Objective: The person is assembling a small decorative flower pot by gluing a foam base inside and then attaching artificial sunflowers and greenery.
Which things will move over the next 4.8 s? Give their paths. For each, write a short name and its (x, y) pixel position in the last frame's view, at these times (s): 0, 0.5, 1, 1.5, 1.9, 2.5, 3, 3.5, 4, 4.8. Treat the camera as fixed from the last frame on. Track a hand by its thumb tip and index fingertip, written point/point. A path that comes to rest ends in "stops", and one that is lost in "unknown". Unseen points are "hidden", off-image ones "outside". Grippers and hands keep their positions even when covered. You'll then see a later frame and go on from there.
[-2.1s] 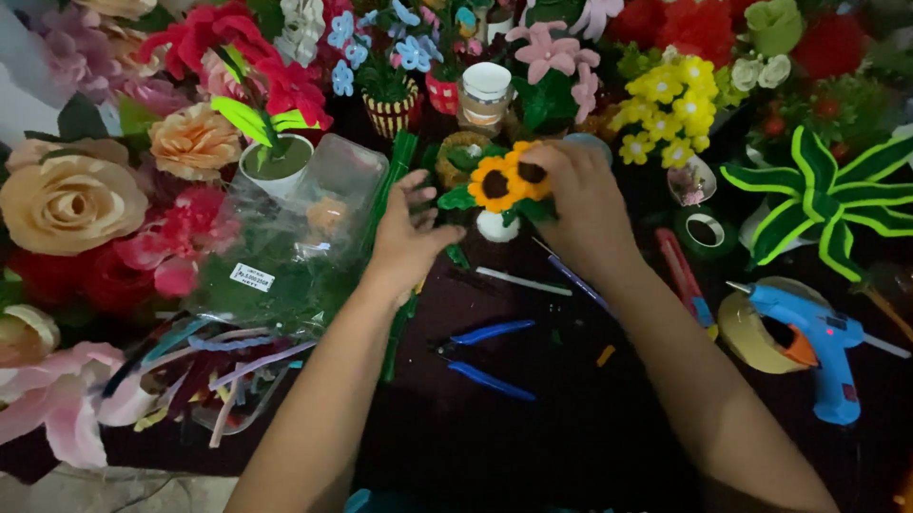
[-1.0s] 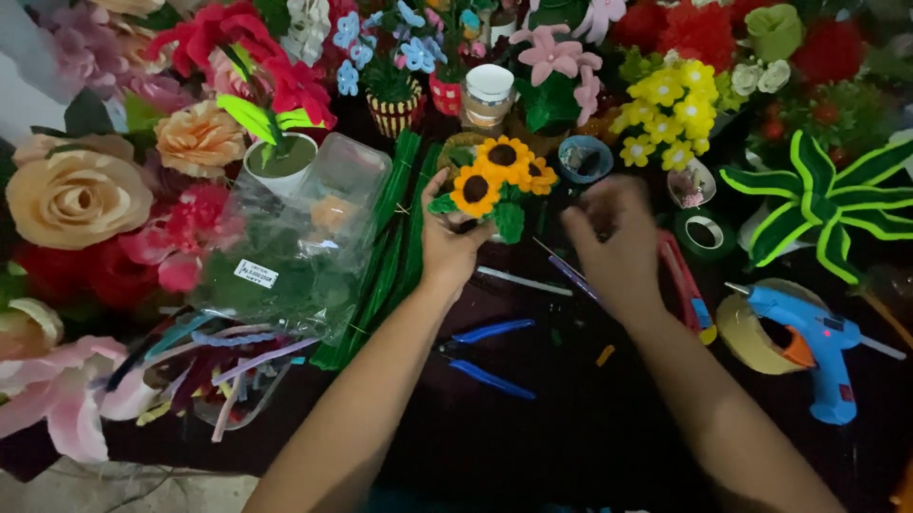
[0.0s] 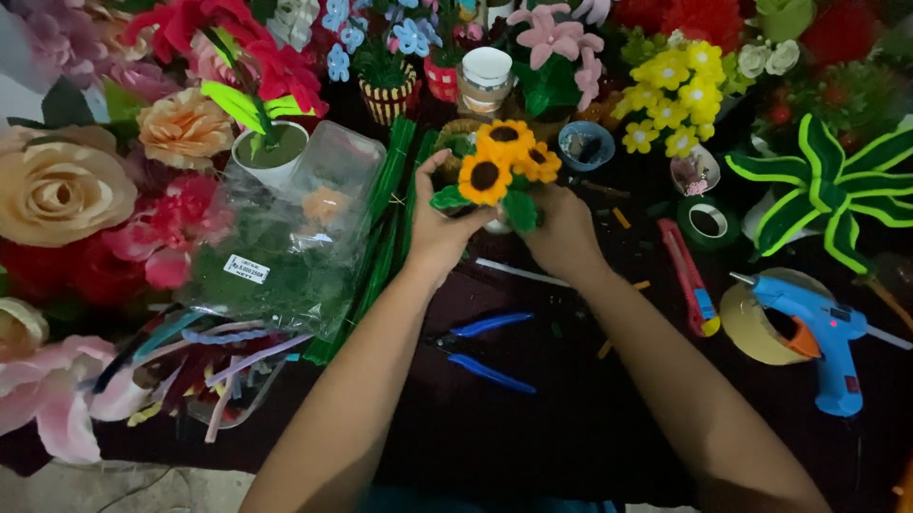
artificial sunflower bunch with green leaves: (499, 171) (506, 174) (502, 173) (506, 171) (501, 162) (518, 169) (442, 144) (399, 184) (470, 197) (470, 197)
dark brown pot with white foam: (498, 231) (498, 232) (497, 232) (498, 232) (501, 221) (501, 221) (501, 221) (501, 221) (501, 221) (468, 269)
blue-handled cutting pliers: (478, 346) (478, 346) (478, 346) (478, 346) (478, 346) (478, 346) (469, 348) (527, 309) (606, 193) (597, 236)
left hand: (494, 206)/(445, 154) (492, 206)/(443, 139) (490, 209)/(451, 148) (493, 216)/(464, 163) (495, 204)/(458, 149) (475, 187)/(431, 149) (398, 173)/(358, 143) (349, 204)/(323, 175) (530, 264)/(505, 200) (514, 212)/(502, 196)
right hand: (509, 206)/(523, 228) (511, 207)/(524, 229) (506, 210)/(510, 215) (521, 208)/(522, 224) (534, 200)/(531, 198) (495, 272)/(495, 266) (498, 395)/(480, 310) (541, 337)/(518, 285) (624, 199)/(586, 189) (597, 228)/(560, 237)

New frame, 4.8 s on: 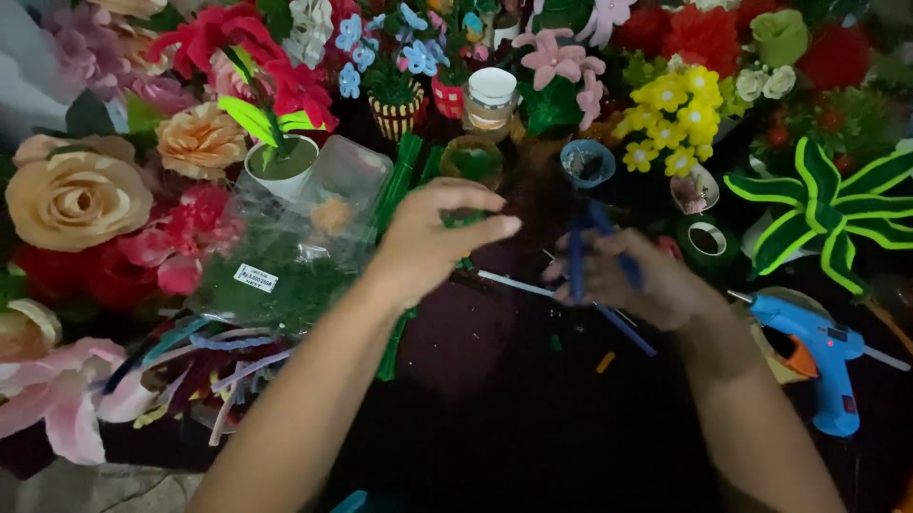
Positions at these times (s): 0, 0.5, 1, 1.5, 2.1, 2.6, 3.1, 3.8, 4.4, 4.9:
dark brown pot with white foam: (468, 278) (447, 308) (491, 321) (496, 321) (501, 321) (501, 321) (501, 321) (497, 315) stops
blue-handled cutting pliers: (595, 249) (572, 271) (599, 251) (563, 274) (554, 248) (597, 256) (590, 257) (532, 275) (576, 258) (557, 288)
left hand: (513, 224)/(502, 208) (440, 353)/(439, 335) (491, 361)/(488, 343) (568, 294)/(547, 245) (567, 266)/(550, 229) (603, 293)/(570, 224) (505, 327)/(480, 248) (471, 375)/(478, 336) (473, 360)/(489, 332) (477, 358)/(487, 339)
right hand: (595, 241)/(559, 250) (562, 282)/(532, 278) (595, 254)/(572, 232) (545, 292)/(559, 237) (546, 287)/(613, 187) (636, 278)/(619, 220) (593, 245)/(594, 208) (547, 263)/(539, 228) (602, 229)/(575, 213) (553, 342)/(580, 250)

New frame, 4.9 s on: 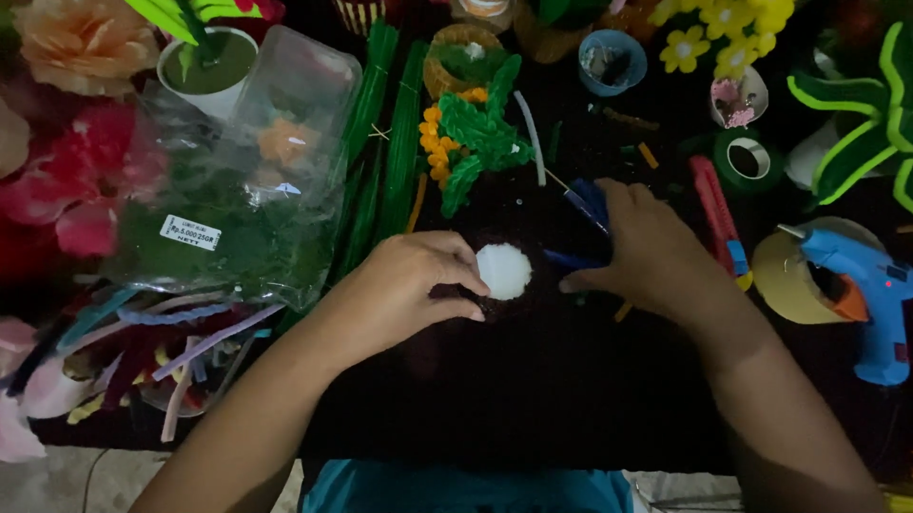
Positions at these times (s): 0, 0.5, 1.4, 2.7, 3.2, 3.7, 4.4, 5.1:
dark brown pot with white foam: (501, 274) (502, 271) (501, 267) (524, 246) (509, 263) (496, 256) (500, 249) (486, 235)
blue-handled cutting pliers: (579, 235) hidden hidden (597, 255) stops
left hand: (481, 320)/(492, 297) (485, 317)/(494, 299) (464, 261)/(479, 253) (457, 219)/(467, 223) (513, 345)/(506, 185) (517, 322)/(510, 208) (529, 304)/(498, 181) (525, 290)/(478, 181)
right hand: (564, 291)/(599, 181) (508, 324)/(503, 291) (505, 303)/(506, 290) (550, 273)/(549, 262) (532, 296)/(535, 285) (527, 293)/(521, 272) (535, 296)/(529, 268) (528, 289)/(525, 244)

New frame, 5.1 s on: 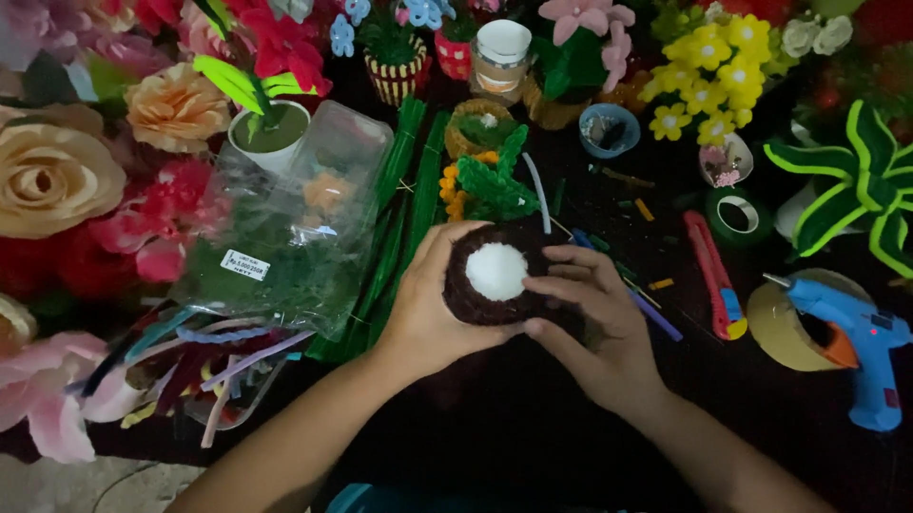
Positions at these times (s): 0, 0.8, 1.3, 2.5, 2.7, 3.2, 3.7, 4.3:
dark brown pot with white foam: (494, 275) (501, 286) (492, 274) (506, 253) (506, 256) (483, 243) stops
left hand: (527, 325)/(488, 229) (526, 336)/(499, 246) (528, 322)/(473, 230) (499, 228)/(498, 207) (501, 229)/(502, 216) (469, 209)/(473, 203) (465, 207)/(468, 202) (472, 212)/(473, 207)
right hand: (530, 325)/(528, 284) (529, 323)/(520, 315) (604, 250)/(600, 250) (543, 237)/(544, 231) (542, 243)/(538, 235) (599, 205)/(587, 208) (570, 193)/(558, 203) (519, 215)/(514, 201)

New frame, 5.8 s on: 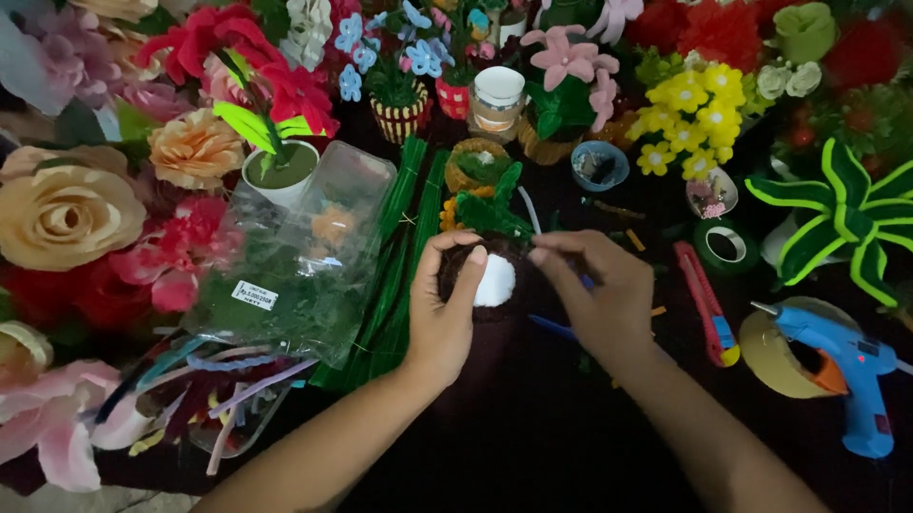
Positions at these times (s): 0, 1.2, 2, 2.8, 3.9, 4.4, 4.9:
dark brown pot with white foam: (488, 279) (492, 282) (496, 288) (487, 281) (516, 314) (510, 303) (520, 353)
left hand: (477, 245)/(478, 241) (485, 252)/(482, 247) (490, 258)/(490, 257) (475, 246)/(479, 245) (512, 271)/(517, 264) (492, 268)/(505, 262) (529, 308)/(530, 300)
right hand: (536, 247)/(536, 238) (565, 229)/(562, 224) (535, 253)/(521, 247) (554, 231)/(556, 231) (554, 238)/(550, 244) (529, 271)/(531, 270) (515, 240)/(514, 219)

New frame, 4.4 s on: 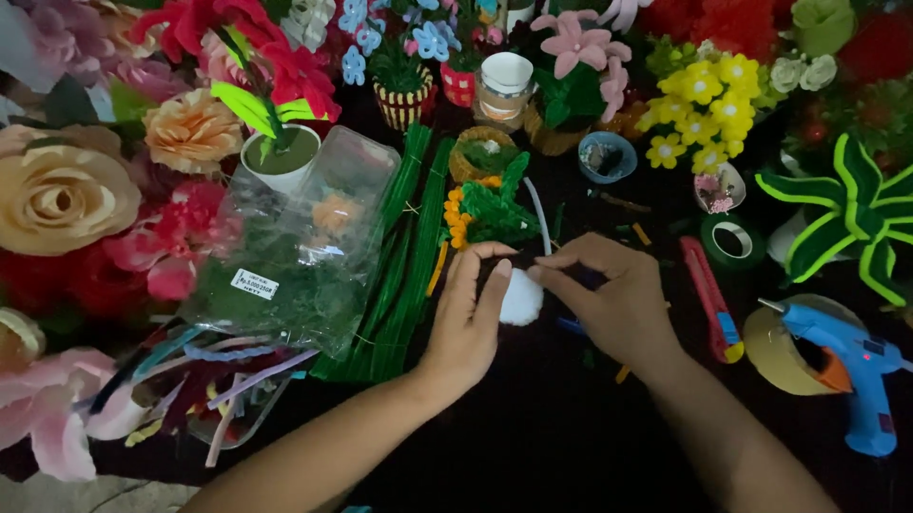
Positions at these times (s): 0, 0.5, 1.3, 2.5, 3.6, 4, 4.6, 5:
dark brown pot with white foam: (516, 296) (524, 347) (511, 338) (522, 315) (517, 318) stops
blue-handled cutting pliers: (571, 322) (571, 322) (568, 301) (609, 262) (594, 258) (576, 275) (576, 266) (562, 282)
left hand: (499, 261)/(512, 255) (535, 301)/(535, 294) (514, 395)/(510, 291) (505, 360)/(496, 273) (533, 357)/(519, 278) stops
right hand: (536, 264)/(538, 263) (521, 232)/(520, 210) (555, 337)/(570, 266) (642, 234)/(649, 209) (566, 254)/(559, 254) (537, 275)/(529, 280) (570, 266)/(554, 256) (536, 285)/(519, 298)

